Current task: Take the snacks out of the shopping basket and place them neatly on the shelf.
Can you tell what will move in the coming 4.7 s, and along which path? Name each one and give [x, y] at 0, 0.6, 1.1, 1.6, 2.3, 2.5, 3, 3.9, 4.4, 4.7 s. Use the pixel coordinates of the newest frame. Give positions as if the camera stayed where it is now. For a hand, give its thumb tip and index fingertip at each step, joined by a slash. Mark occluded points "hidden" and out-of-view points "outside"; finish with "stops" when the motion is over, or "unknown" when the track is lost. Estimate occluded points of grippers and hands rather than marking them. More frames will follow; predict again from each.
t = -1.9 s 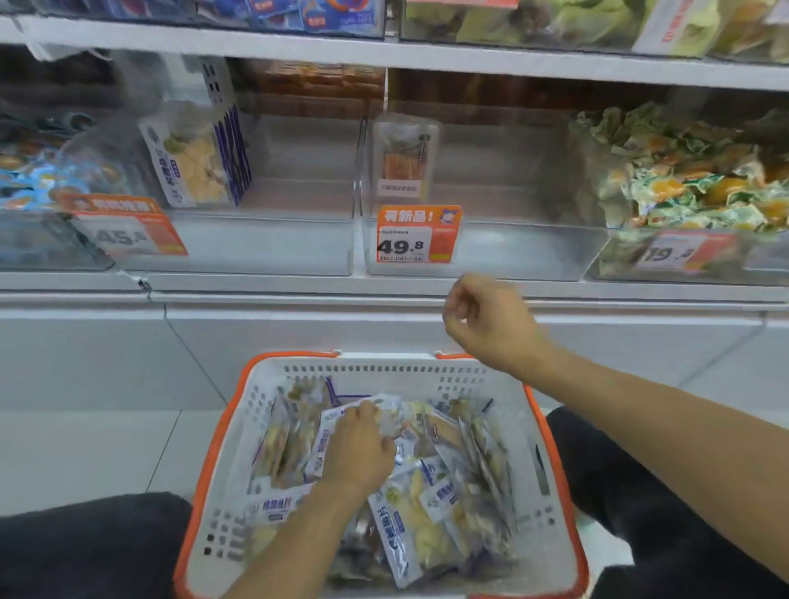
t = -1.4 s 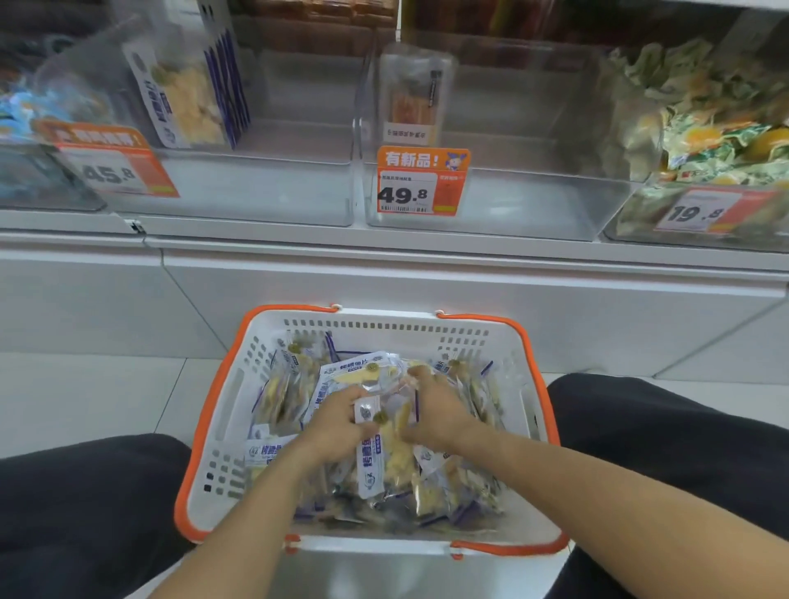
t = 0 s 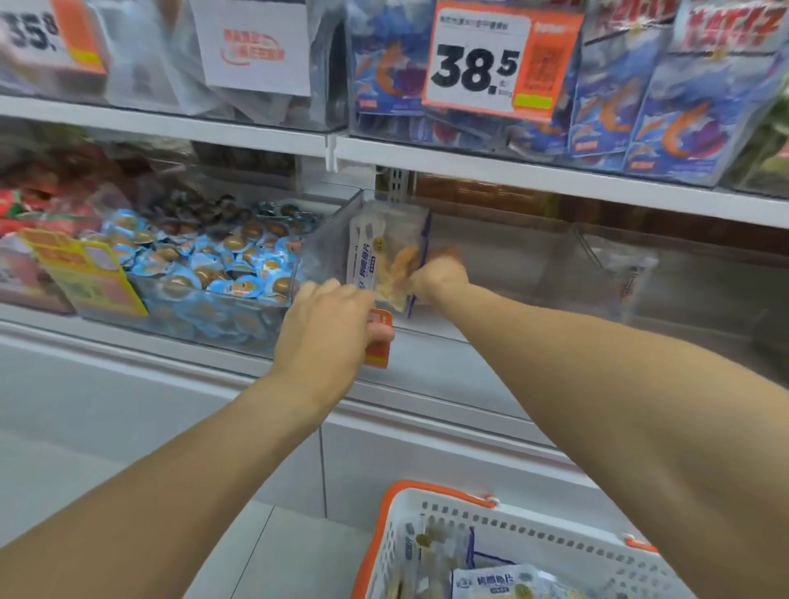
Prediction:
clear fish snack packet with white and blue label: [390, 257] [379, 255] [369, 262] [369, 262] [369, 262] [369, 262] [369, 262] hidden hidden hidden
clear fish snack packet with white and blue label: outside outside outside outside outside [534, 474] [408, 292] [377, 265] [369, 270] [369, 270]
left hand: [396, 315]/[369, 313] [395, 315]/[372, 305] [447, 442]/[457, 431] outside [511, 534]/[497, 526] [477, 396]/[451, 380] [371, 315]/[353, 312] [366, 317]/[352, 310] outside outside
right hand: [396, 276]/[409, 268] [388, 291]/[418, 279] [528, 414]/[530, 417] outside outside [569, 499]/[590, 497] [428, 302]/[443, 302] [409, 282]/[422, 278] outside outside

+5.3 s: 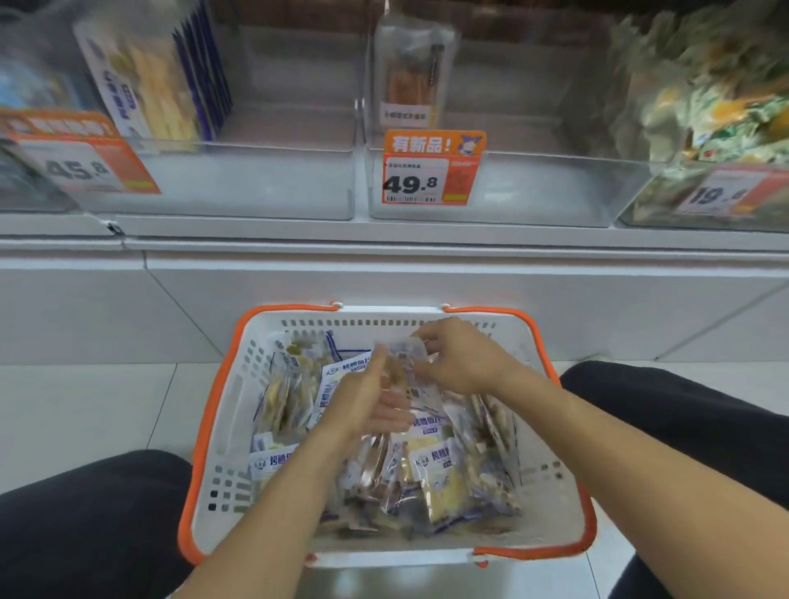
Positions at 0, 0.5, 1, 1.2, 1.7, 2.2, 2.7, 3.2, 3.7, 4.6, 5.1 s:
clear fish snack packet with white and blue label: [407, 374] [360, 322] [271, 209] [154, 54] [132, 71] [140, 75] [144, 113] stops
clear fish snack packet with white and blue label: [272, 469] [272, 469] [272, 469] hidden hidden hidden hidden [295, 481] [337, 433] [296, 288] [93, 34]
left hand: [386, 346]/[403, 384] [342, 312]/[354, 311] [258, 186]/[261, 183] [84, 102]/[79, 81] [101, 180]/[92, 136] [96, 169]/[91, 134] [64, 164]/[57, 122] [305, 442]/[308, 417] [324, 420]/[320, 419] [266, 280]/[271, 291] [89, 158]/[66, 120]
right hand: [411, 359]/[409, 356] [391, 328]/[401, 301] [304, 220]/[309, 203] [226, 85]/[236, 82] [182, 97]/[194, 100] [167, 100]/[195, 92] [174, 66]/[178, 66] [347, 408]/[351, 395] [343, 440]/[348, 439] [312, 308]/[323, 285] [175, 77]/[163, 57]

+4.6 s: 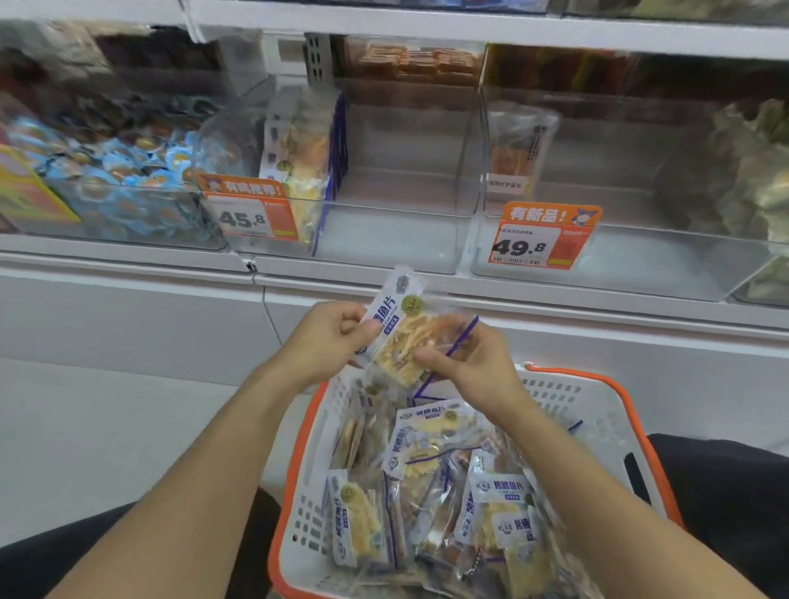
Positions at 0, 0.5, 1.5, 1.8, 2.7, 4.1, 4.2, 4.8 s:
clear fish snack packet with white and blue label: [413, 333] [296, 126] [284, 148] [281, 153] [283, 149] [278, 153] stops
clear fish snack packet with white and blue label: [360, 521] [360, 521] hidden hidden hidden [397, 509] [406, 470] [420, 320]
left hand: [377, 323]/[380, 333] [256, 211]/[246, 183] [262, 195]/[248, 179] [259, 193]/[248, 175] [259, 190]/[247, 172] [431, 447]/[423, 431] [421, 401]/[404, 380] [378, 315]/[374, 297]
right hand: [417, 353]/[427, 333] [334, 154]/[328, 139] [289, 188]/[337, 163] [287, 184]/[318, 171] [287, 190]/[323, 167] [414, 490]/[426, 484] [424, 466]/[434, 463] [437, 337]/[444, 334]

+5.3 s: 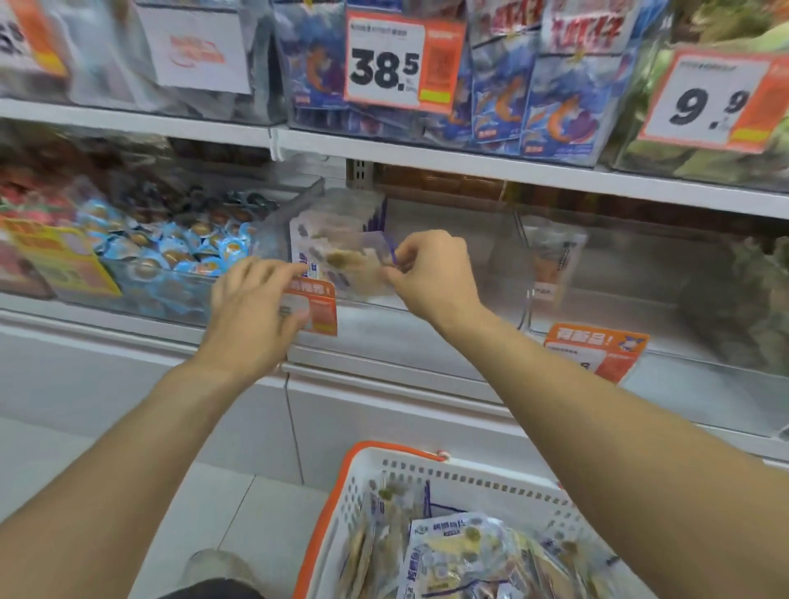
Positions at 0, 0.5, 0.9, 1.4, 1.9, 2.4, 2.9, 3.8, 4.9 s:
clear fish snack packet with white and blue label: [351, 263] [321, 256] [325, 253] [324, 254] [324, 254] [324, 254] [324, 254] [324, 254] hidden
clear fish snack packet with white and blue label: [456, 551] [456, 551] [456, 551] [456, 551] [456, 551] [456, 551] [459, 561] [440, 420] [323, 254]
left hand: [305, 312]/[304, 268] [306, 306]/[302, 275] [307, 305]/[304, 275] [318, 305]/[310, 263] [469, 598]/[461, 579] outside outside/[507, 585] [416, 400]/[420, 398] [312, 304]/[307, 285]
right hand: [386, 268]/[397, 277] [327, 270]/[357, 266] [325, 253]/[361, 265] [349, 273]/[374, 265] [524, 569]/[510, 538] outside/[525, 549] [487, 561]/[499, 549] [481, 422]/[484, 434] [329, 277]/[357, 272]

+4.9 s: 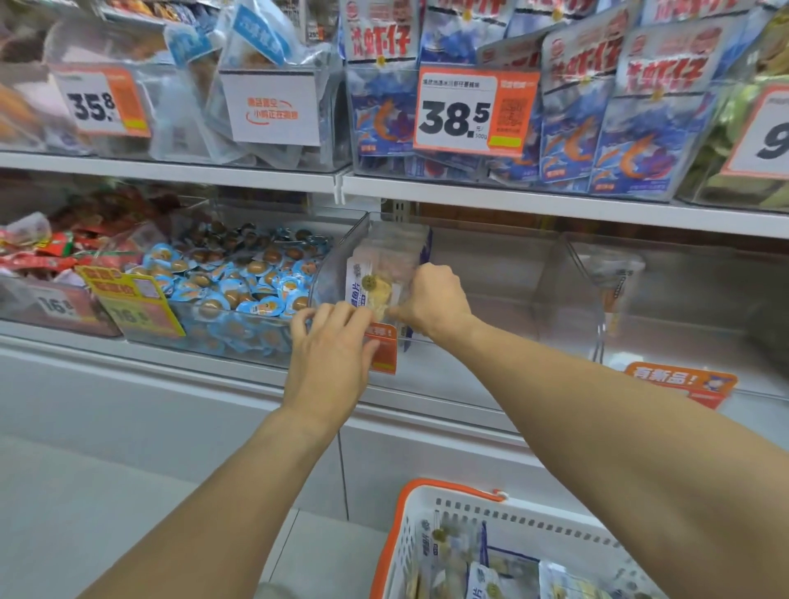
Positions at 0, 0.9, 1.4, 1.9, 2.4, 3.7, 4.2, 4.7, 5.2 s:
clear fish snack packet with white and blue label: [376, 290] [374, 295] [381, 299] [382, 321] [382, 321] [382, 321] hidden hidden hidden
clear fish snack packet with white and blue label: outside outside outside outside outside [497, 291] [387, 311] [376, 294] [370, 296]
left hand: [374, 344]/[370, 326] [376, 347]/[366, 328] [383, 345]/[369, 323] [507, 551]/[501, 539] outside [370, 361]/[359, 309] [359, 366]/[355, 306] [368, 364]/[351, 298] [372, 363]/[353, 296]
right hand: [384, 314]/[413, 308] [382, 320]/[413, 308] [384, 331]/[416, 314] [539, 471]/[557, 498] outside [528, 315]/[526, 283] [393, 332]/[424, 331] [383, 323]/[412, 314] [377, 319]/[405, 316]

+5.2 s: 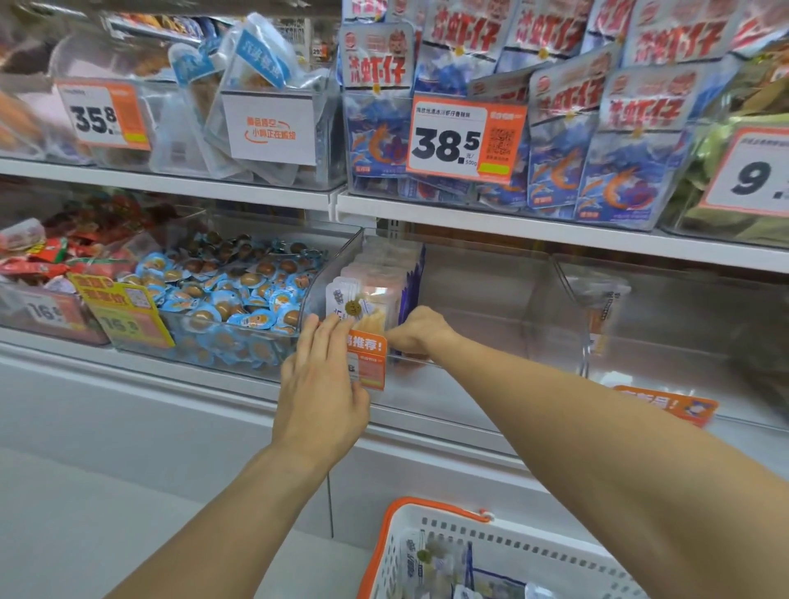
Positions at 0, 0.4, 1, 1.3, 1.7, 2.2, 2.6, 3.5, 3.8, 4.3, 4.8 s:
clear fish snack packet with white and blue label: [361, 311] [370, 330] [370, 330] [370, 330] [370, 330] [370, 330] [370, 330] hidden hidden hidden hidden
clear fish snack packet with white and blue label: outside outside outside outside outside [568, 479] [439, 324] [369, 308] [362, 315] [370, 322] [378, 336]
left hand: [360, 379]/[344, 312] [355, 366]/[343, 317] outside outside outside [455, 419]/[456, 415] [359, 367]/[352, 327] [368, 350]/[350, 341] [363, 349]/[348, 345] [354, 371]/[346, 347] [460, 487]/[470, 487]
right hand: [368, 334]/[396, 331] [416, 334]/[427, 333] outside outside outside [564, 495]/[563, 449] [469, 330]/[457, 312] [374, 333]/[401, 315] [362, 343]/[401, 301] [358, 364]/[385, 340] [493, 421]/[510, 441]

